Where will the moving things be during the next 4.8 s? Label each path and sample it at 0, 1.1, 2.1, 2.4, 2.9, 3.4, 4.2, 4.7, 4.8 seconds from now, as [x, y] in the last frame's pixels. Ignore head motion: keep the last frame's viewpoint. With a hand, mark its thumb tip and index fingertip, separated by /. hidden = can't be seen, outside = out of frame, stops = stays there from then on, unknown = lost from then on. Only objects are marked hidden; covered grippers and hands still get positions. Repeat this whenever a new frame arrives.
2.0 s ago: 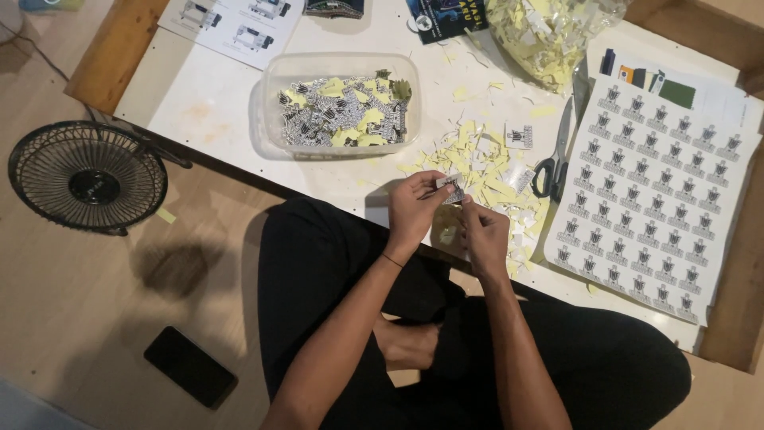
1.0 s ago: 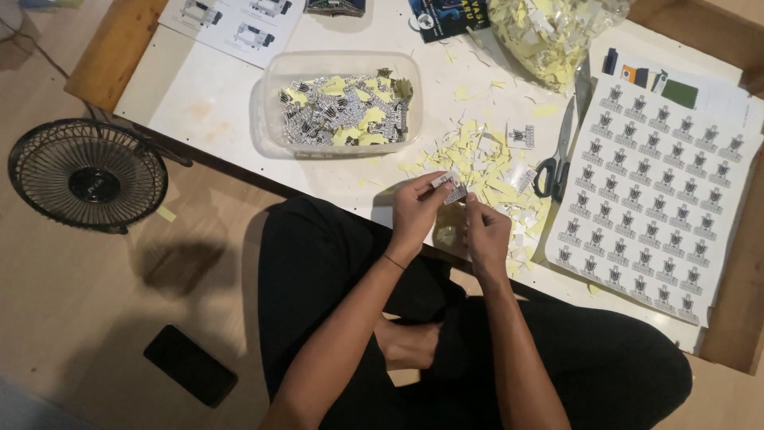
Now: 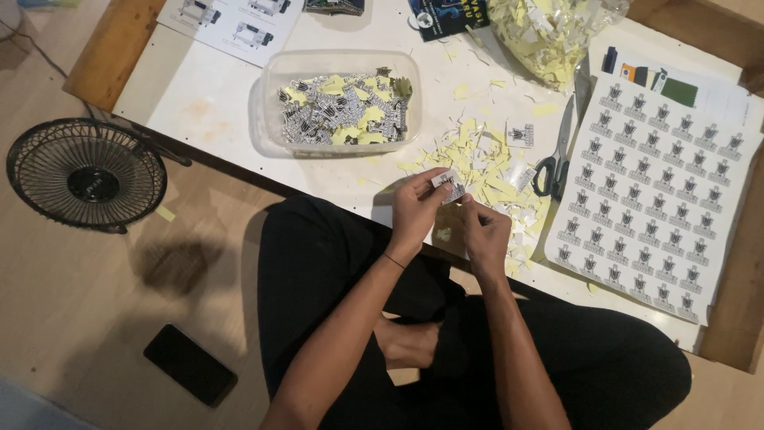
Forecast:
small white printed logo sticker: [450, 185] [453, 190] [455, 192] [456, 195] [458, 198] [459, 199] [450, 190] [436, 179] [435, 178]
small dark thread snips: [462, 202] [464, 201] [464, 203] [466, 203] [468, 205] [469, 206] [482, 208] stops
left hand: [452, 187]/[448, 170] [451, 186]/[447, 174] [447, 181]/[444, 176] [451, 182]/[448, 178] [451, 188]/[450, 183] [453, 189]/[454, 183] [452, 186]/[443, 180] [439, 183]/[434, 170] [438, 182]/[433, 169]
right hand: [468, 193]/[469, 237] [467, 193]/[467, 234] [466, 193]/[465, 234] [470, 192]/[465, 233] [470, 192]/[469, 237] [470, 195]/[467, 233] [469, 197]/[476, 190] [464, 204]/[468, 198] [465, 203]/[461, 197]

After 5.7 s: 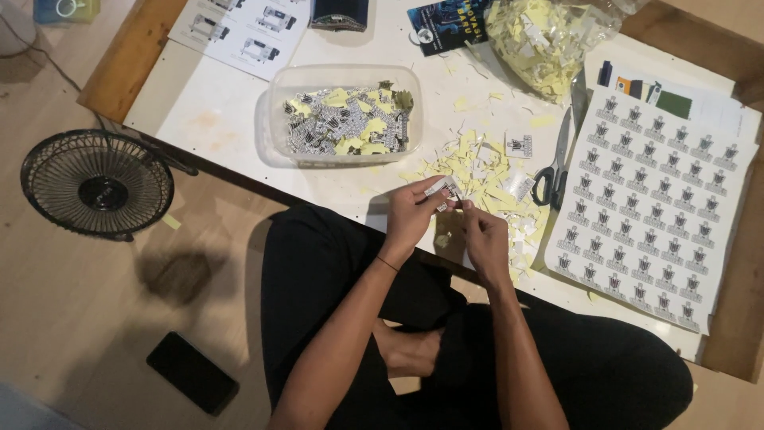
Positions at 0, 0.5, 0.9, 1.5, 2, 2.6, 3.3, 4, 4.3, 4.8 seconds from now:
small white printed logo sticker: [442, 189] [445, 189] [445, 189] [446, 187] [445, 189] [442, 189] [461, 195] stops
small dark thread snips: [460, 203] [460, 204] [463, 204] [468, 202] [458, 208] [457, 208] [489, 202] [486, 202] [475, 195] [470, 202]
left hand: [444, 192]/[440, 177] [448, 195]/[441, 179] [448, 191]/[439, 177] [449, 192]/[442, 186] [446, 193]/[441, 187] [445, 192]/[440, 187] [466, 217]/[461, 192] [466, 208]/[462, 190] [463, 196]/[451, 187] [459, 196]/[448, 190]
right hand: [468, 204]/[451, 224] [466, 201]/[463, 239] [468, 198]/[465, 242] [482, 197]/[464, 228] [463, 199]/[473, 247] [458, 205]/[451, 233] [477, 204]/[481, 195] [473, 204]/[475, 197] [485, 199]/[470, 223] [479, 200]/[466, 232]

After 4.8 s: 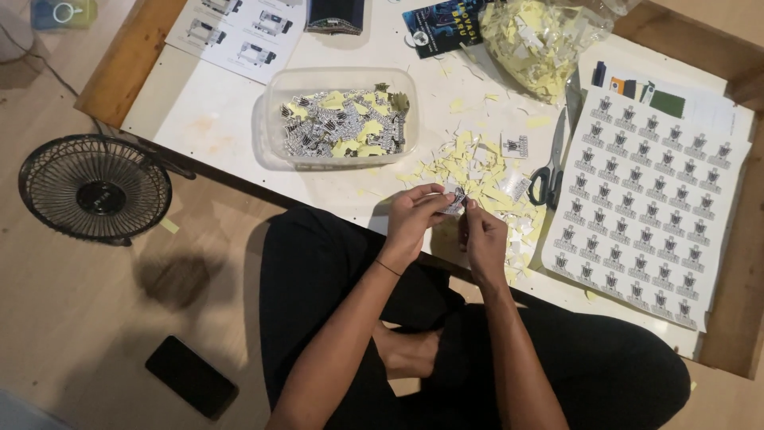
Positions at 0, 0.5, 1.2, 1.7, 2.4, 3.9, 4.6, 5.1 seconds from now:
small white printed logo sticker: [455, 201] [453, 203] [448, 202] [444, 204] [443, 205] [444, 187] [444, 191] [443, 195]
right hand: [475, 201]/[463, 233] [470, 198]/[462, 237] [467, 199]/[465, 241] [463, 201]/[465, 242] [460, 201]/[467, 242] [463, 201]/[461, 243] [460, 207]/[466, 248] [466, 207]/[458, 215]

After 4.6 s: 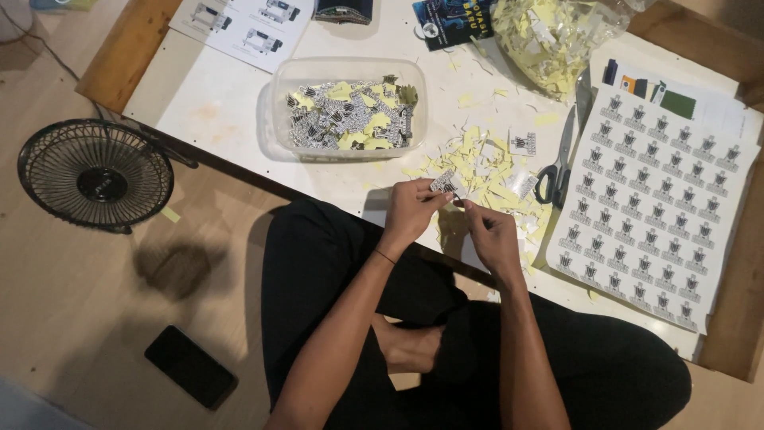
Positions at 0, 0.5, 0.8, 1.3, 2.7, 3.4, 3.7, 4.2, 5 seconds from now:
right hand: [465, 201]/[470, 243] [472, 201]/[463, 210] [465, 201]/[457, 215] [463, 198]/[467, 242] [483, 194]/[464, 200] [473, 194]/[456, 223] [470, 196]/[455, 219] [471, 195]/[457, 227] [472, 195]/[469, 238]

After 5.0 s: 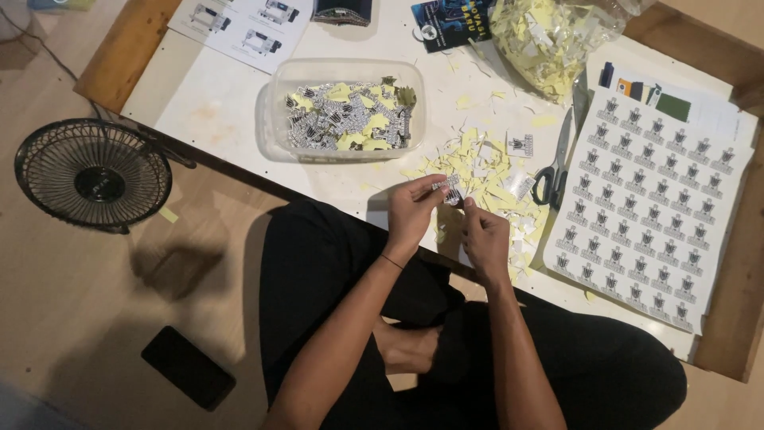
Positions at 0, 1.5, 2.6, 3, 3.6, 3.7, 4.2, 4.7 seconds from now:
small white printed logo sticker: [448, 189] [454, 195] [448, 188] [443, 185] [464, 198] [465, 199] [473, 200] [465, 206]
small dark thread snips: [460, 202] [476, 204] [455, 207] [463, 207] [475, 198] [472, 195] [476, 188] [486, 189]
left hand: [450, 189]/[444, 175] [453, 204]/[453, 175] [446, 187]/[439, 183] [441, 187]/[435, 178] [459, 196]/[451, 189] [461, 197]/[453, 190] [469, 204]/[461, 199] [464, 202]/[465, 195]
right hand: [469, 195]/[467, 238] [465, 204]/[461, 206] [462, 201]/[450, 225] [470, 201]/[458, 208] [484, 195]/[465, 212] [485, 198]/[465, 218] [492, 197]/[462, 204] [493, 196]/[476, 194]

